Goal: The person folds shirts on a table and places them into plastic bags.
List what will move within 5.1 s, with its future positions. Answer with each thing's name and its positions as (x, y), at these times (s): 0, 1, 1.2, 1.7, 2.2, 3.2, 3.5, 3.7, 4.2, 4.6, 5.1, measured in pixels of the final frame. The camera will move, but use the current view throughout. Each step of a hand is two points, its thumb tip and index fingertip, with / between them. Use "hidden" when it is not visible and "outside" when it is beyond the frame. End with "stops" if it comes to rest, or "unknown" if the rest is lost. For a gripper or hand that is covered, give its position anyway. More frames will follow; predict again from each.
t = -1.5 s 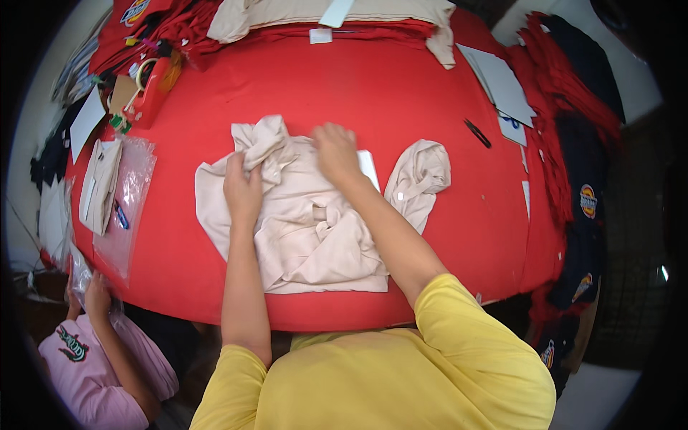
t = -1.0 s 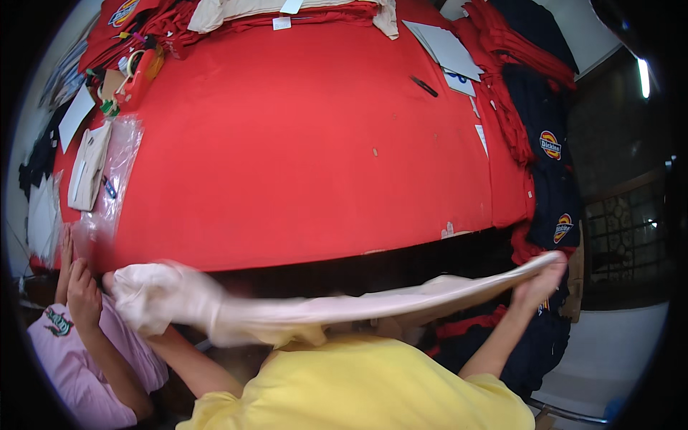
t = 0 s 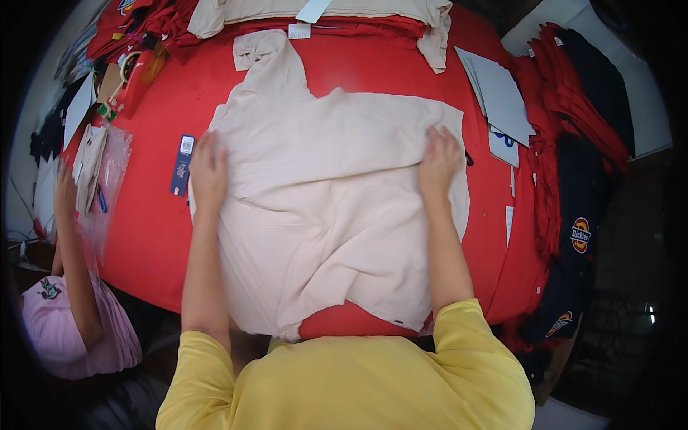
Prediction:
beige long-sleeve shirt: (328, 204) (326, 195) (322, 188) (308, 186) (297, 197) (307, 219) (311, 213) (308, 195) (320, 171) (307, 176) (264, 215)
cardboard insert sheet: (498, 95) (498, 95) (498, 95) (498, 95) (498, 95) (498, 95) (498, 95) (498, 95) (502, 89) (493, 95) (324, 76)
left hand: (227, 150)/(215, 132) (288, 88)/(279, 71) (220, 121)/(208, 114) (179, 131)/(166, 133) (171, 248)/(170, 248) (175, 206)/(166, 204) (177, 153)/(168, 152) (184, 137)/(181, 135) (195, 114)/(189, 109) (219, 79)/(210, 80) (172, 167)/(160, 150)
right hand: (428, 146)/(434, 131) (422, 117)/(431, 100) (451, 153)/(458, 136) (463, 208)/(473, 198) (444, 267)/(449, 261) (424, 272)/(442, 258) (443, 214)/(457, 197) (433, 139)/(443, 123) (471, 104)/(482, 95) (501, 112)/(501, 107) (428, 86)/(418, 58)

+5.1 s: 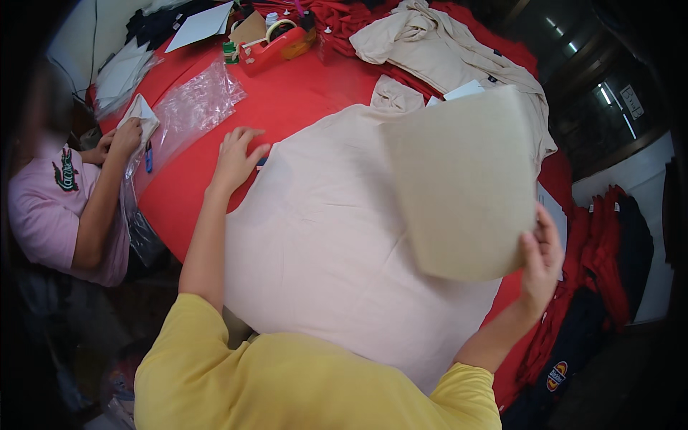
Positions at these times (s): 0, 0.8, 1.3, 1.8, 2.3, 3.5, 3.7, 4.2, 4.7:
beige long-sleeve shirt: (355, 242) (355, 242) (355, 242) (355, 242) (355, 242) (352, 280) (356, 266) (367, 280) (373, 299)
cardboard insert sheet: (464, 185) (304, 213) (302, 215) (304, 215) (304, 216) (326, 266) stops
left hand: (269, 156)/(264, 132) (319, 246)/(320, 230) (305, 232)/(302, 213) (304, 234)/(301, 212) (305, 234)/(301, 211) (302, 237)/(297, 202) (295, 220)/(279, 182) (289, 219)/(306, 205) (288, 230)/(303, 209)
right hand: (524, 232)/(527, 206) (360, 187)/(353, 172) (360, 187)/(352, 173) (358, 189)/(350, 176) (357, 188)/(350, 175) (318, 178)/(316, 157) (284, 226)/(291, 198) (476, 255)/(477, 239) (480, 333)/(487, 320)

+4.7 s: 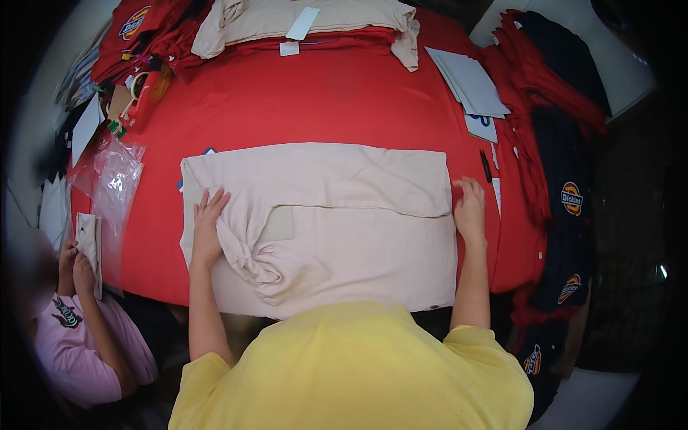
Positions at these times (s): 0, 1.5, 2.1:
beige long-sleeve shirt: (328, 224) (297, 244) (305, 239)
left hand: (230, 220)/(230, 196) (232, 229)/(227, 205) (222, 219)/(220, 208)
right hand: (459, 196)/(455, 181) (362, 239)/(346, 227) (273, 326)/(282, 318)

